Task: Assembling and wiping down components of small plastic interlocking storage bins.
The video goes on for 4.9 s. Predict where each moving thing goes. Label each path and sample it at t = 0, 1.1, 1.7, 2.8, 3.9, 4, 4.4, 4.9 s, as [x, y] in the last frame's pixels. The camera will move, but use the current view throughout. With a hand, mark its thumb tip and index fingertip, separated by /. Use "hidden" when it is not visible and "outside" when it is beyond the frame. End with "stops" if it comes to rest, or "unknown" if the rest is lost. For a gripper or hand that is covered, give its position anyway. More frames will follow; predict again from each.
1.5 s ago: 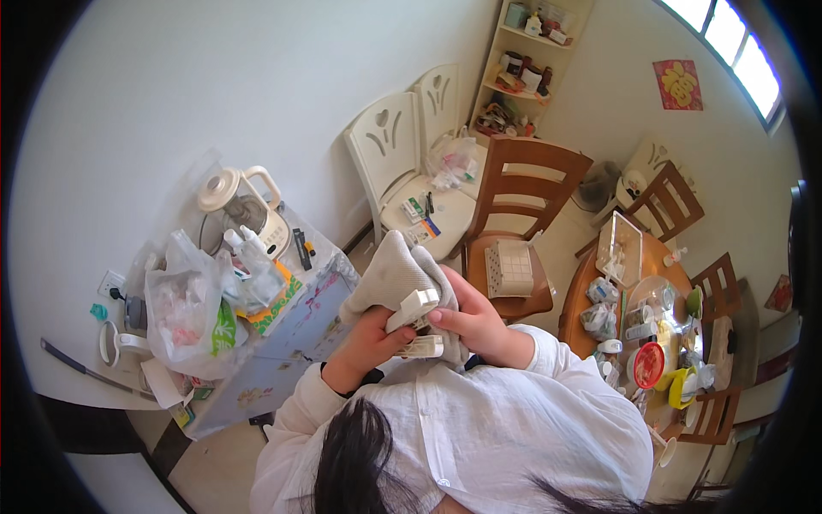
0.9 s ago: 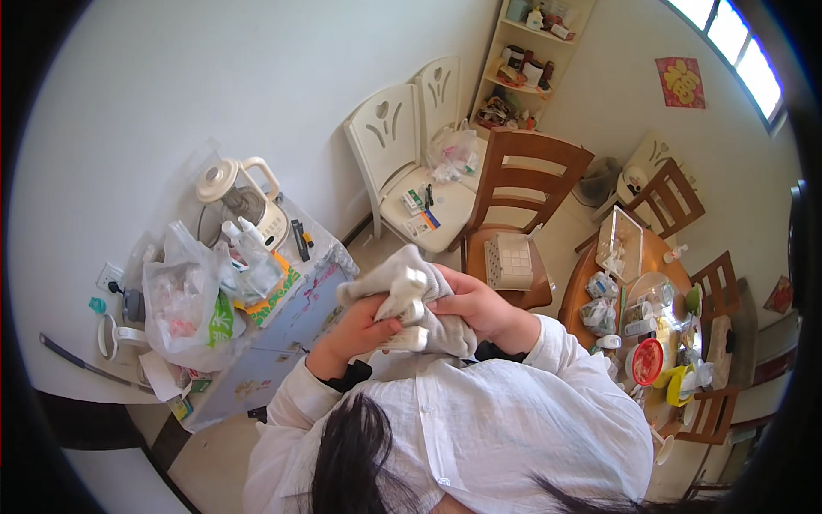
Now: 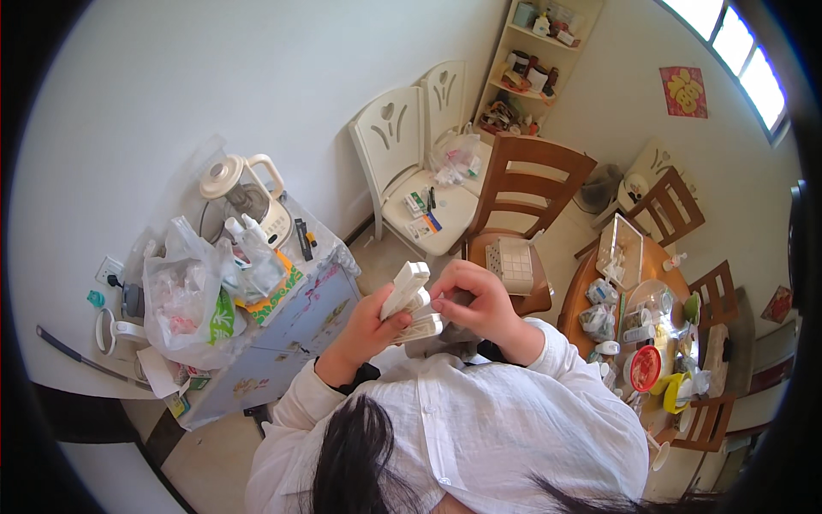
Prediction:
grey cloth: [452, 329] [445, 321] [436, 305] [466, 254] [620, 254] stops
white plastic bin leg: [420, 329] [424, 320] [407, 300] [341, 295] [473, 252] [486, 249] [524, 274] [522, 294]
white plastic bin leg: [416, 302] [421, 297] [396, 277] [332, 280] [469, 234] [483, 234] [476, 253] hidden
white plastic bin leg: [403, 289] [413, 284] [385, 266] [324, 265] [464, 217] [478, 222] [474, 245] [446, 297]
left hand: [413, 314]/[410, 295] [415, 307]/[405, 299] [392, 287]/[387, 283] [344, 283]/[343, 281] [472, 236]/[464, 233] [485, 238]/[474, 234] [477, 258]/[469, 258] [448, 303]/[437, 303]
right hand: [434, 301]/[437, 297] [438, 287]/[437, 284] [455, 290]/[445, 264] [507, 235]/[509, 234] [516, 255]/[509, 253] [505, 250]/[495, 252] [527, 262]/[526, 263] [521, 289]/[521, 293]

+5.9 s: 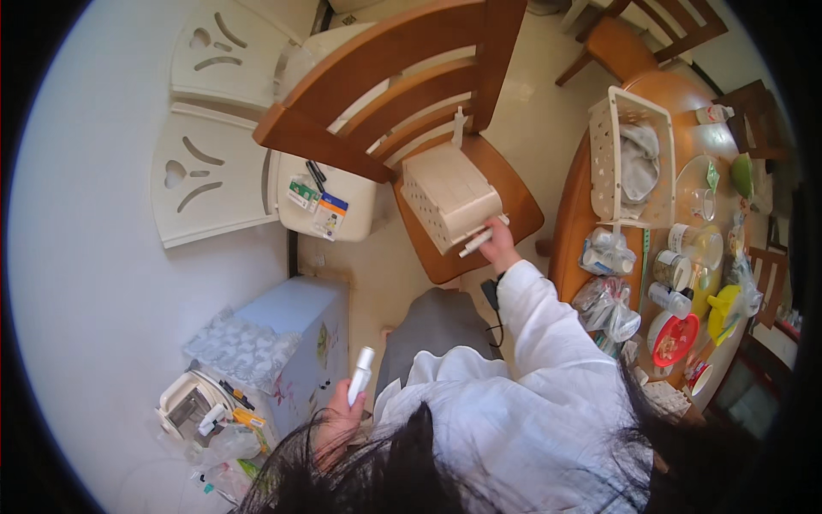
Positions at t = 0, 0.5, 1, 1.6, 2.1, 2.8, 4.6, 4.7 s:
beige perforated plastic bin: [450, 195] [339, 336] [253, 419] [231, 421] [226, 495] [227, 512] [304, 433] [307, 434]
white plastic bin leg: [483, 236] [452, 347] [372, 396] [366, 467] outside outside [259, 371] [272, 374]
white plastic bin leg: [360, 375] [281, 365] hidden hidden hidden hidden [234, 410] [238, 409]
left hand: [362, 390]/[353, 383] [288, 360]/[300, 347] [260, 417]/[264, 402] [243, 436]/[246, 423] [186, 490]/[186, 481] outside/[199, 513] [274, 422]/[265, 406] [278, 422]/[268, 406]
right hand: [483, 221]/[483, 212] [447, 325]/[416, 293] [365, 408]/[342, 400] [353, 468]/[333, 450] outside outside outside/[346, 509] outside/[352, 508]

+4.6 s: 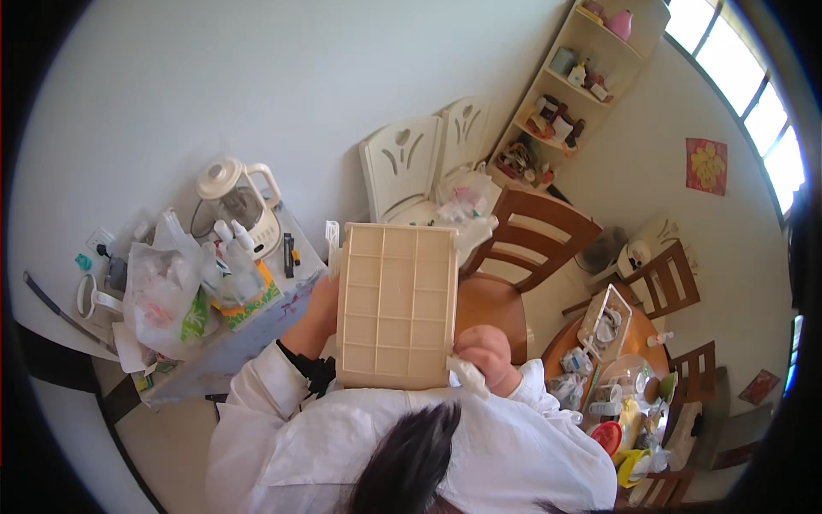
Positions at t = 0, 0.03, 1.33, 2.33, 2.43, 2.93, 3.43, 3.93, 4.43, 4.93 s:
beige perforated plastic bin: [396, 306] [396, 309] [399, 302] [334, 333] [328, 332] [314, 321] [311, 323] [313, 329] stops
white plastic bin leg: [477, 231] [476, 240] [507, 249] [391, 314] [384, 302] [377, 288] [369, 291] [374, 299] [370, 303] [366, 299]
white plastic bin leg: hidden hidden hidden [428, 317] [405, 321] [368, 331] [352, 335] [362, 344] [359, 345] [369, 332]
white plastic bin leg: [333, 247] [333, 250] [311, 242] [310, 298] [294, 303] [265, 309] [263, 316] [264, 319] [270, 322] [284, 321]
left hand: [358, 285]/[359, 272] [360, 289]/[361, 275] [333, 258]/[340, 257] [319, 313]/[311, 307] [308, 317]/[307, 307] [287, 319]/[291, 312] [283, 325]/[287, 316] [285, 330]/[288, 319] [290, 335]/[293, 322] [296, 334]/[302, 323]
right hand: [452, 365]/[458, 347] [450, 374]/[454, 355] [477, 254]/[479, 229] [425, 317]/[420, 307] [402, 324]/[408, 310] [379, 342]/[370, 321] [368, 348]/[358, 328] [380, 356]/[370, 338] [377, 355]/[366, 338] [376, 339]/[387, 332]

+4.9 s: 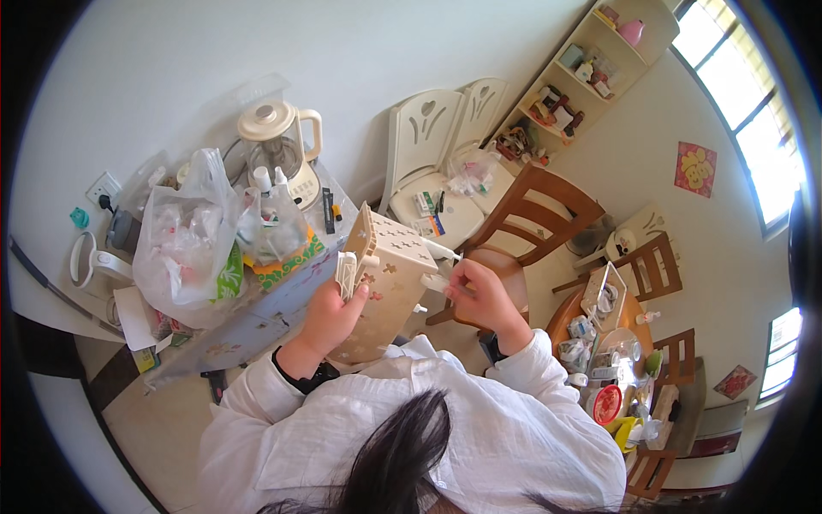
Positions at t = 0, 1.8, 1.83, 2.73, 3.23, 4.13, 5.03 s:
beige perforated plastic bin: [385, 283] [375, 288] [375, 287] [383, 295] [383, 300] [384, 293] [412, 240]
white plastic bin leg: [439, 249] hidden hidden hidden hidden hidden [467, 176]
white plastic bin leg: [437, 283] [448, 224] [448, 225] [458, 238] [456, 247] [460, 242] [495, 223]
white plastic bin leg: [347, 274] [429, 330] [430, 331] [427, 335] [420, 339] [448, 332] [476, 294]
left hand: [362, 287]/[366, 276] [355, 254]/[362, 252] [355, 254]/[362, 252] [368, 261]/[377, 262] [370, 262]/[379, 264] [376, 260]/[382, 256] [409, 260]/[411, 246]
right hand: [445, 290]/[455, 283] [435, 336]/[428, 320] [435, 337]/[428, 321] [424, 339]/[429, 323] [417, 343]/[431, 330] [419, 343]/[420, 333] [435, 304]/[439, 298]

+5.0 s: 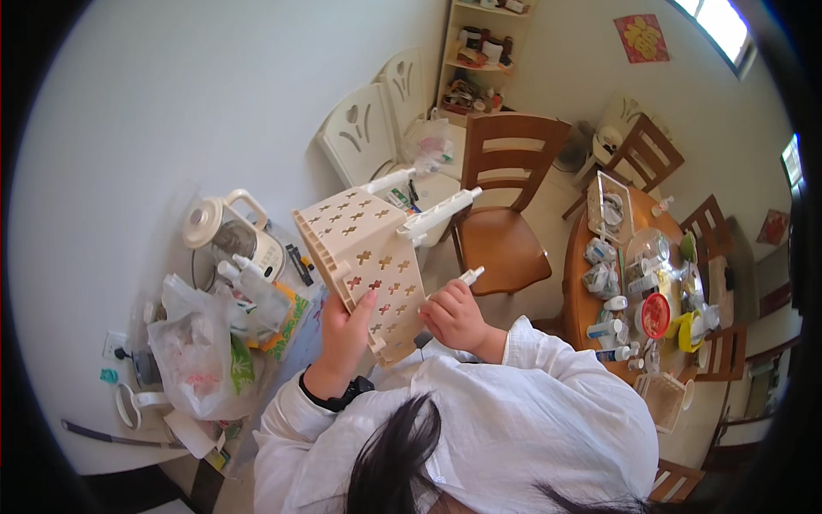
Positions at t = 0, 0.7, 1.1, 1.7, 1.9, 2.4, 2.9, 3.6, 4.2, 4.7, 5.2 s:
beige perforated plastic bin: [366, 270] [385, 222] [379, 193] [377, 189] [394, 175] [420, 234] [492, 238] [498, 239] [496, 295] [463, 324] [476, 303]
white plastic bin leg: [389, 181] [306, 115] [354, 126] [346, 113] hidden hidden hidden hidden hidden hidden hidden
white plastic bin leg: [441, 212] [365, 123] [421, 136] [419, 130] [414, 108] hidden hidden hidden hidden hidden hidden
white plastic bin leg: [460, 284] [466, 139] [439, 195] [432, 180] [458, 181] hidden hidden hidden hidden hidden hidden
left hand: [371, 291]/[370, 275] [432, 259]/[423, 226] [429, 230]/[424, 207] [426, 226]/[422, 204] [419, 228]/[420, 209] [435, 251]/[437, 247] [447, 263]/[456, 247] [422, 269]/[428, 250] [388, 403]/[383, 413] [382, 409]/[382, 412] [384, 411]/[384, 417]
right hand: [424, 311]/[425, 305] [470, 190]/[470, 180] [438, 211]/[437, 206] [434, 201]/[435, 196] [452, 193]/[450, 198] [453, 251]/[444, 260] [499, 263]/[506, 259] [515, 263]/[520, 261] [516, 316]/[516, 314] [503, 319]/[499, 302] [507, 316]/[505, 309]

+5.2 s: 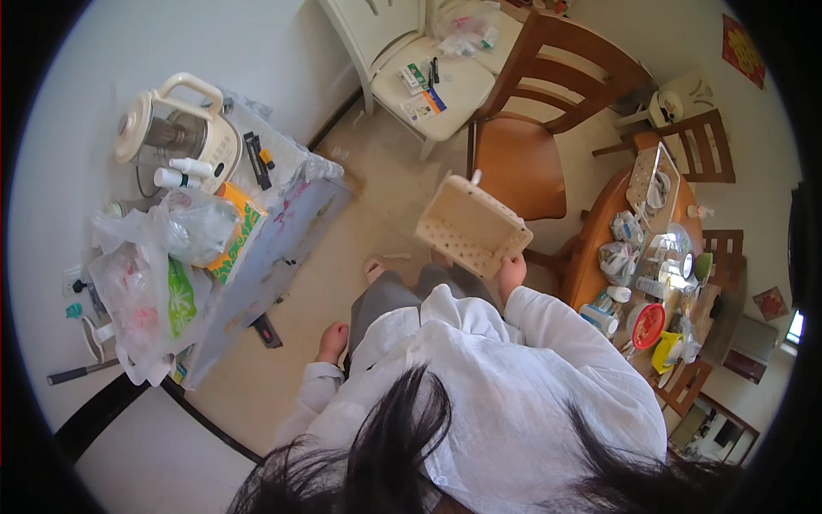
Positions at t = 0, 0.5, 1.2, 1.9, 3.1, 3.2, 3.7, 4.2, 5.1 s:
beige perforated plastic bin: [471, 227] [440, 225] [389, 284] [391, 382] [293, 290] [303, 286] [321, 304] [131, 316] [128, 326]
white plastic bin leg: hidden hidden [380, 146] [420, 313] [308, 215] [327, 212] [402, 193] hidden hidden
white plastic bin leg: hidden hidden [305, 255] [350, 457] [273, 290] [300, 277] [356, 306] [65, 368] [395, 452]
white plastic bin leg: hidden hidden hidden hidden [406, 259] [409, 251] [481, 280] [544, 269] [604, 416]
left hand: [345, 323]/[344, 328] [351, 297]/[360, 294] [342, 344]/[351, 302] [337, 406]/[335, 377] [286, 324]/[282, 300] [283, 326]/[280, 299] [271, 339]/[273, 302] [142, 410]/[116, 350] [220, 461]/[182, 422]
right hand: [501, 255]/[502, 246] [490, 250]/[489, 237] [500, 356]/[541, 320] [494, 405]/[493, 387] [411, 269]/[411, 266] [413, 266]/[412, 263] [468, 289]/[475, 272] [506, 305]/[512, 266] [553, 426]/[583, 444]

